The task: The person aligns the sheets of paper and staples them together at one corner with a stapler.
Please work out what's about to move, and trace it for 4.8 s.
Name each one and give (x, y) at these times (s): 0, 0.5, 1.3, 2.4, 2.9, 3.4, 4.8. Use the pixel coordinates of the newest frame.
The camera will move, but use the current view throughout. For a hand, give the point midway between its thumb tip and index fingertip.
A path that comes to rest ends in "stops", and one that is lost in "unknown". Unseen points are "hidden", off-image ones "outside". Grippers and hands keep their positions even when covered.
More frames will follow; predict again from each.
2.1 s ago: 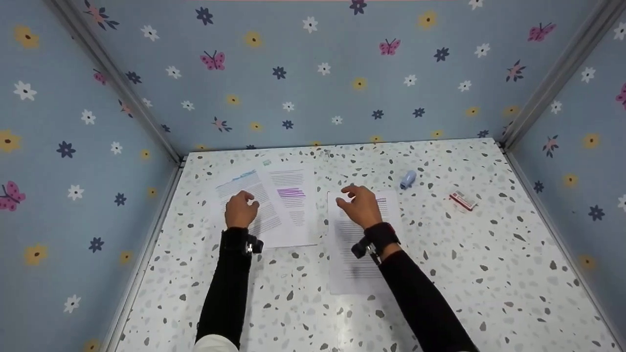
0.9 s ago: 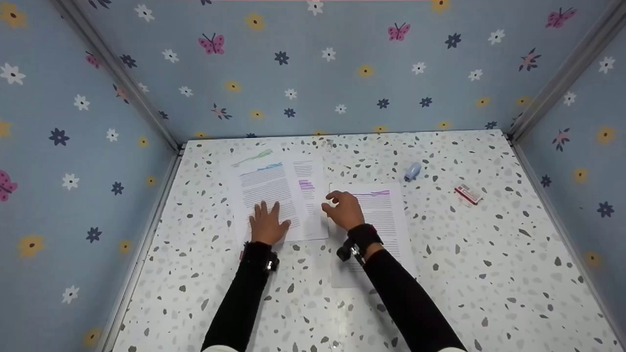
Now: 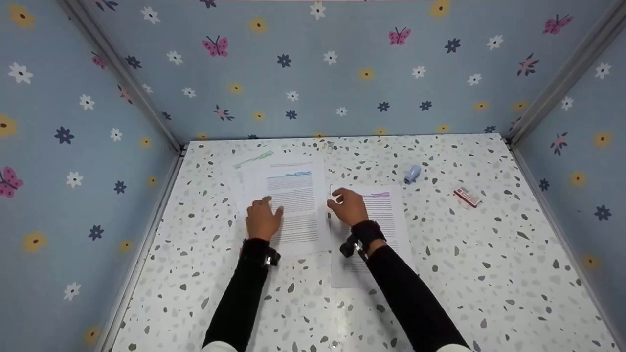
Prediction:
printed sheet with blue highlight: (295, 213) (293, 212) (291, 211) (291, 206) (297, 194) (313, 181) (382, 203)
left hand: (270, 199) (244, 202) (250, 203) (251, 200) (255, 186) (270, 173) (337, 195)
right hand: (323, 194) (319, 196) (317, 196) (320, 199) (325, 189) (341, 172) (412, 196)

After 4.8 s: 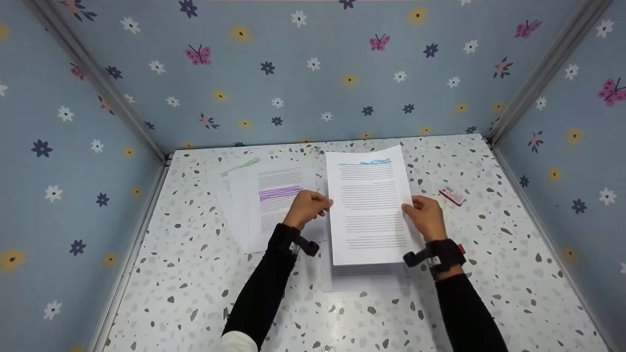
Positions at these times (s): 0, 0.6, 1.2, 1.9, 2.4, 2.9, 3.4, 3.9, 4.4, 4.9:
printed sheet with blue highlight: (369, 205) (369, 226) (364, 231) (357, 234) stops
left hand: (325, 199) (325, 221) (321, 225) (313, 226) stops
right hand: (398, 198) (393, 217) (390, 224) (382, 225) (383, 227) (384, 227) (389, 223) stops

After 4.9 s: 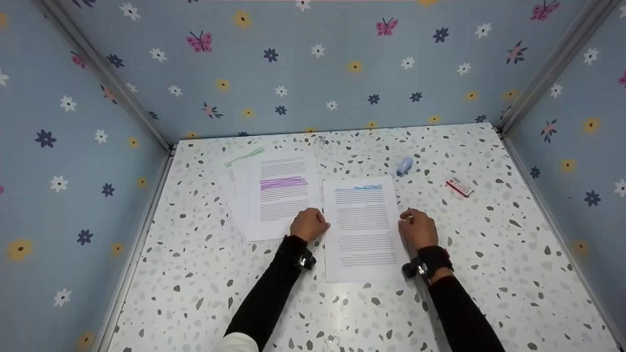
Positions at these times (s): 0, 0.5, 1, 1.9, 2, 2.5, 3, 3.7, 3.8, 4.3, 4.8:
printed sheet with wide purple highlight band: (285, 194) (285, 194) (285, 194) (285, 194) (285, 194) (285, 194) (284, 195) (286, 196) (287, 194) (299, 178) (314, 163)
left hand: (319, 221) (319, 220) (297, 196) (240, 186) (239, 189) (239, 196) (240, 198) (244, 199) (244, 197) (257, 181) (270, 163)
right hand: (393, 215) (394, 214) (391, 194) (338, 161) (332, 162) (316, 184) (314, 187) (312, 189) (314, 187) (326, 171) (343, 158)

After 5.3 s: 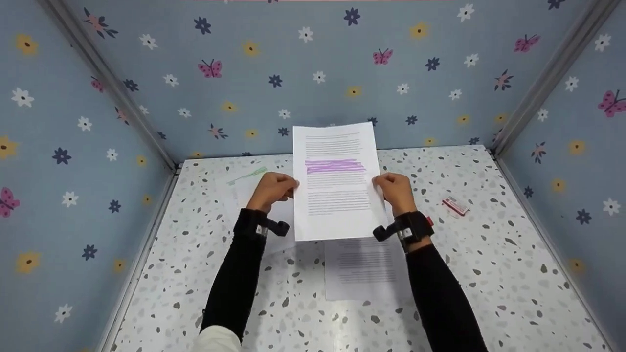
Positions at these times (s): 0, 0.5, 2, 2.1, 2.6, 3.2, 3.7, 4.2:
printed sheet with wide purple highlight band: (336, 181) (359, 207) (363, 245) stops
left hand: (291, 181) (313, 204) (319, 242) stops
right hand: (367, 177) (390, 203) (391, 239) stops

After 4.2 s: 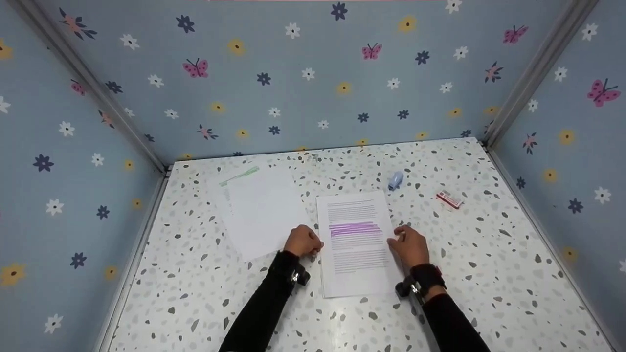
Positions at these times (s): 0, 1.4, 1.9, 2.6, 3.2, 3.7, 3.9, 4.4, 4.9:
left hand: (313, 242) (312, 241) (287, 210) (237, 195) (219, 212) (219, 218) (222, 217) (226, 218) (227, 219)
right hand: (384, 232) (385, 227) (386, 206) (334, 175) (301, 180) (297, 192) (296, 193) (294, 199) (292, 199)

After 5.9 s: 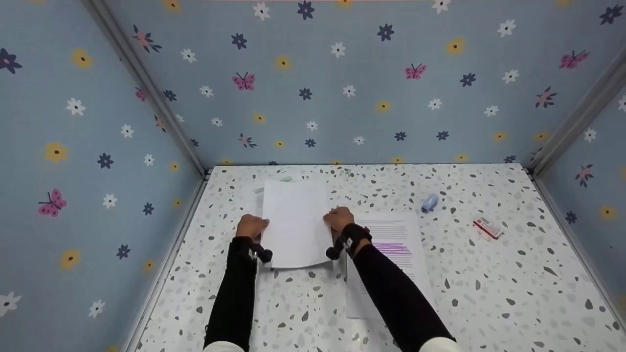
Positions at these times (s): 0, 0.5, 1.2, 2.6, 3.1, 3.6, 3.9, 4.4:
blank white sheet: (295, 223) (302, 205) (330, 186) (388, 224) (388, 242) (387, 251) stops
left hand: (258, 218) (261, 205) (289, 184) (345, 218) (347, 235) (346, 244) (344, 248) (345, 249)
right hand: (321, 215) (328, 199) (358, 181) (417, 220) (417, 238) (415, 250) stops

